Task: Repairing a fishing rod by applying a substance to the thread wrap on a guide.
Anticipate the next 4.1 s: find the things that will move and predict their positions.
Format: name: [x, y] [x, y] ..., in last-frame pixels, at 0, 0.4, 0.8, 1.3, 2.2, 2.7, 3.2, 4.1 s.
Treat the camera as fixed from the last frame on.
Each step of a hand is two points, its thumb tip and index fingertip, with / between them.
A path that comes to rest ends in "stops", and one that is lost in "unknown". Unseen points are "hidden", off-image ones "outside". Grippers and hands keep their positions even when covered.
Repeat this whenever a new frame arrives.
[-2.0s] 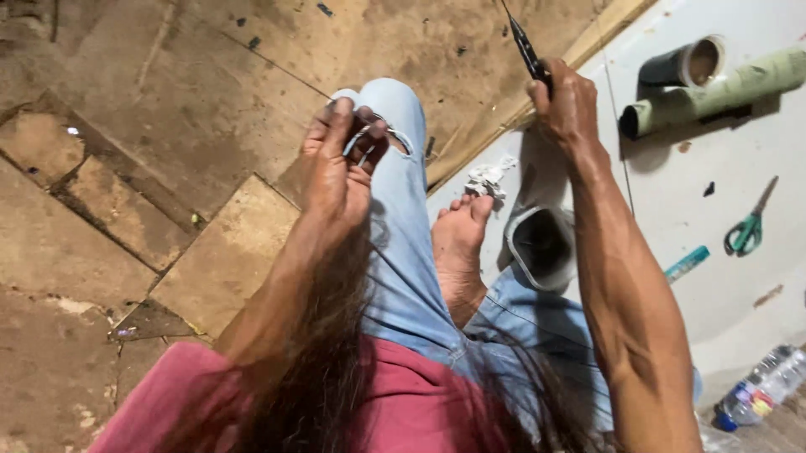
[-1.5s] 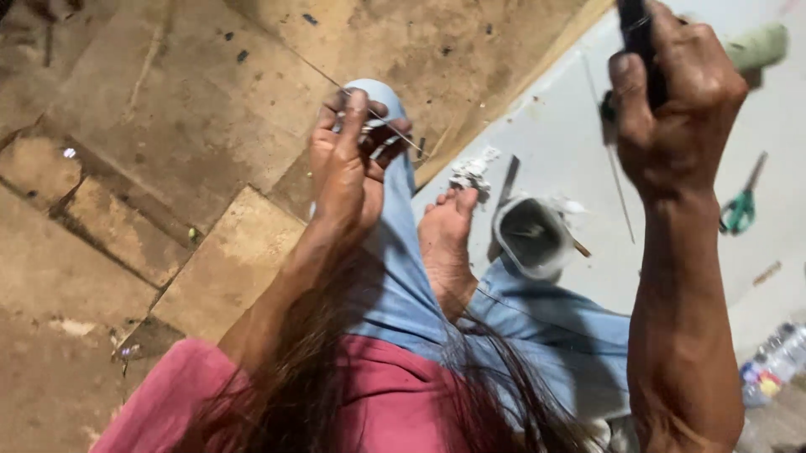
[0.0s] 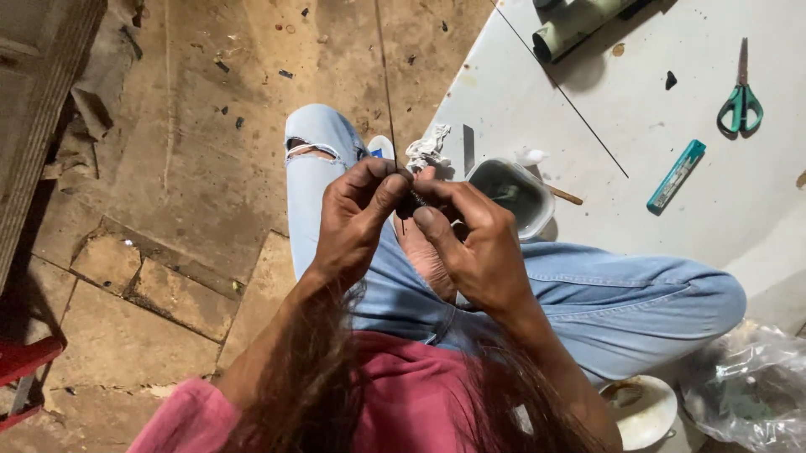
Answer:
black telescopic fishing rod: [422, 201] [430, 208] [438, 214] [429, 209] [419, 211] [416, 208] [412, 205] [411, 202]
thin mottled rod tip section: [385, 82] [341, 85] [284, 89] [293, 102] [299, 95] [309, 95] [314, 96] [332, 93]
left hand: [397, 180]/[403, 181] [361, 162]/[371, 161] [344, 148]/[349, 147] [342, 144]/[348, 146] [350, 148]/[358, 143] [352, 150]/[363, 138] [352, 149]/[366, 139] [359, 138]/[372, 131]
right hand: [420, 210]/[423, 181] [418, 221]/[431, 198] [434, 217]/[436, 204] [430, 210]/[435, 201] [413, 210]/[421, 206] [410, 209]/[418, 204] [408, 207]/[414, 202] [407, 204]/[416, 196]

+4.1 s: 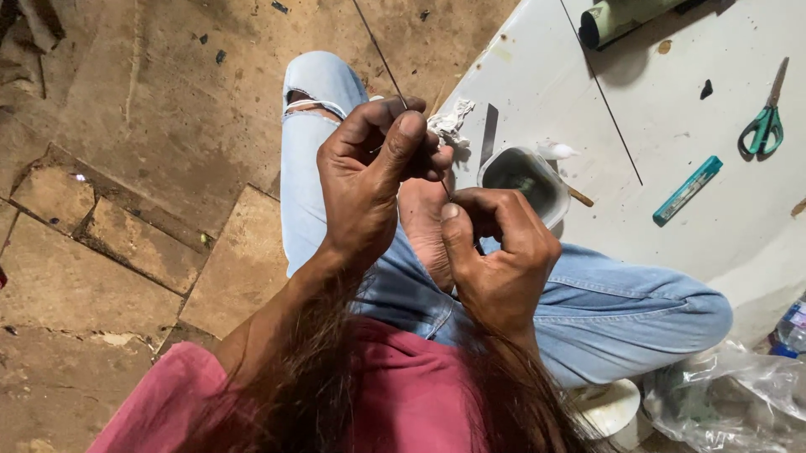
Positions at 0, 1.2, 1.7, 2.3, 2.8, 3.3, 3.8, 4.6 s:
black telescopic fishing rod: [452, 201] [444, 194] [446, 195] [451, 195] [454, 196] [445, 189] [475, 288] [474, 283]
thin mottled rod tip section: [384, 60] [382, 56] [383, 44] [383, 34] [375, 21] [370, 31] [400, 61] [402, 40]
left hand: [410, 121]/[421, 113] [406, 122]/[424, 113] [413, 128]/[427, 119] [424, 146]/[439, 135] [424, 148]/[438, 138] [419, 137]/[430, 146] [419, 133]/[432, 131] [428, 136]/[443, 125]

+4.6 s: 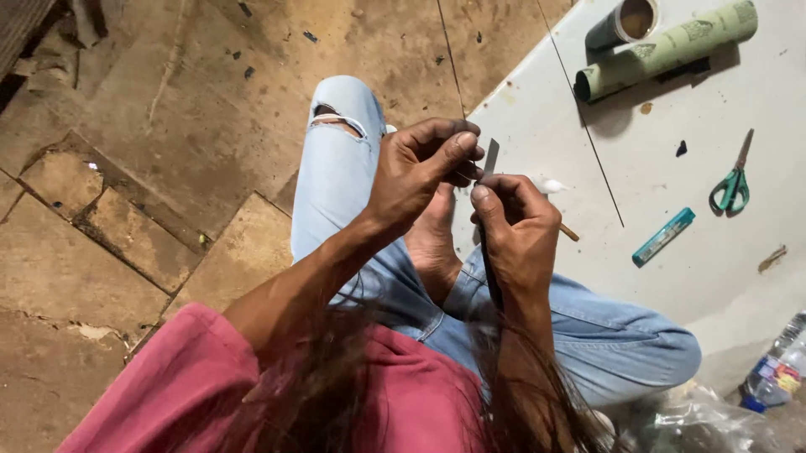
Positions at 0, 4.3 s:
black telescopic fishing rod: [490, 271] [724, 385]
left hand: [464, 141]/[474, 135] outside
right hand: [477, 191]/[477, 186] [639, 148]/[630, 159]

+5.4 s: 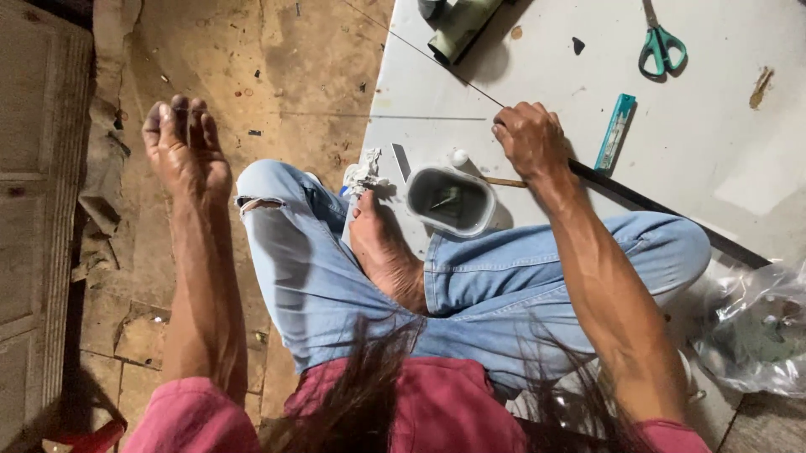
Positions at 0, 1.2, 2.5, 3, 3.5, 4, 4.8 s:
thin mottled rod tip section: [353, 116] [390, 86] [432, 76] [512, 50] [496, 59] [499, 94] [478, 124]
thin black rod tip section: [447, 69] [447, 69] [447, 69] [447, 69] [447, 69] [407, 96] [381, 69]
left hand: [162, 107]/[157, 108] [215, 107]/[221, 89] [237, 90]/[249, 71] [334, 3]/[340, 18] [332, 13]/[339, 20] [282, 35]/[283, 40] [174, 57]/[182, 56]
right hand: [495, 129]/[500, 124] [557, 107]/[551, 108] [607, 98]/[603, 100] [648, 86]/[645, 90] [632, 91]/[628, 99] [616, 105]/[611, 109] [579, 99]/[571, 87]

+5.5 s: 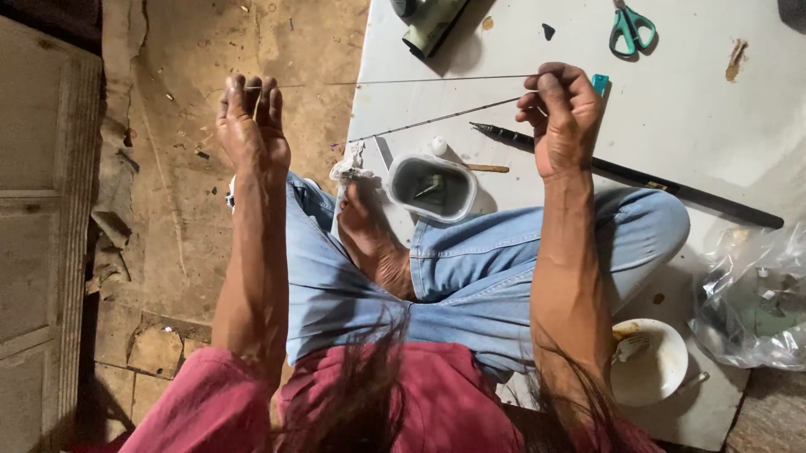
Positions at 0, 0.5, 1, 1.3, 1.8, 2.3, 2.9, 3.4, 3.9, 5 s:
thin black rod tip section: [397, 81] [407, 68] [393, 35] [396, 36] [392, 20] [403, 77] [400, 61] [391, 32] [388, 29] [421, 64]
left hand: [230, 81]/[237, 82] [233, 82]/[239, 83] [249, 82]/[254, 81] [247, 85]/[253, 76] [258, 86]/[262, 78] [247, 89]/[252, 84] [255, 90]/[261, 88] [261, 91]/[267, 92] [264, 94]/[270, 93] [307, 112]/[308, 110]
right hand: [543, 77]/[541, 73] [567, 72]/[569, 68] [565, 72]/[568, 66] [566, 72]/[569, 68] [562, 72]/[565, 67] [570, 69]/[569, 65] [571, 68]/[568, 65] [564, 69]/[561, 64] [562, 69]/[558, 64] [542, 80]/[541, 72]

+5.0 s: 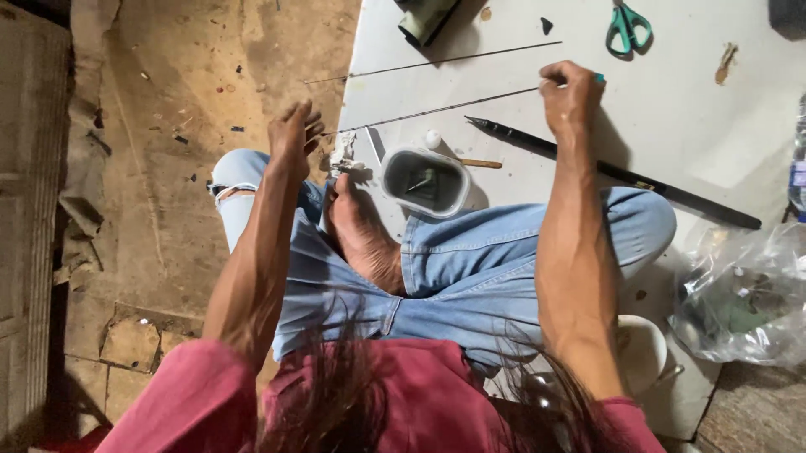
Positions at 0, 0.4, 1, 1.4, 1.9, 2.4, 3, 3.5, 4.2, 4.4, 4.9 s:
thin mottled rod tip section: [431, 111] [424, 123] [409, 82] [418, 57] [416, 44] [410, 13] [409, 17] [380, 128] [133, 85] [141, 78] [162, 59]
left hand: [305, 103]/[306, 101] [330, 136]/[332, 141] [289, 102]/[296, 105] [277, 68]/[284, 72] [284, 71]/[287, 80] [290, 73]/[293, 79] [284, 73]/[285, 84] [364, 128]/[373, 112] [267, 140]/[267, 142] [262, 147]/[264, 150] [326, 146]/[330, 142]
right hand: [550, 79]/[549, 70] [536, 98]/[537, 89] [561, 61]/[564, 56] [604, 45]/[610, 45] [608, 41]/[611, 45] [597, 43]/[602, 44] [592, 41]/[598, 42] [473, 116]/[478, 116] [374, 127]/[375, 122] [423, 78]/[425, 74] [407, 169]/[424, 149]

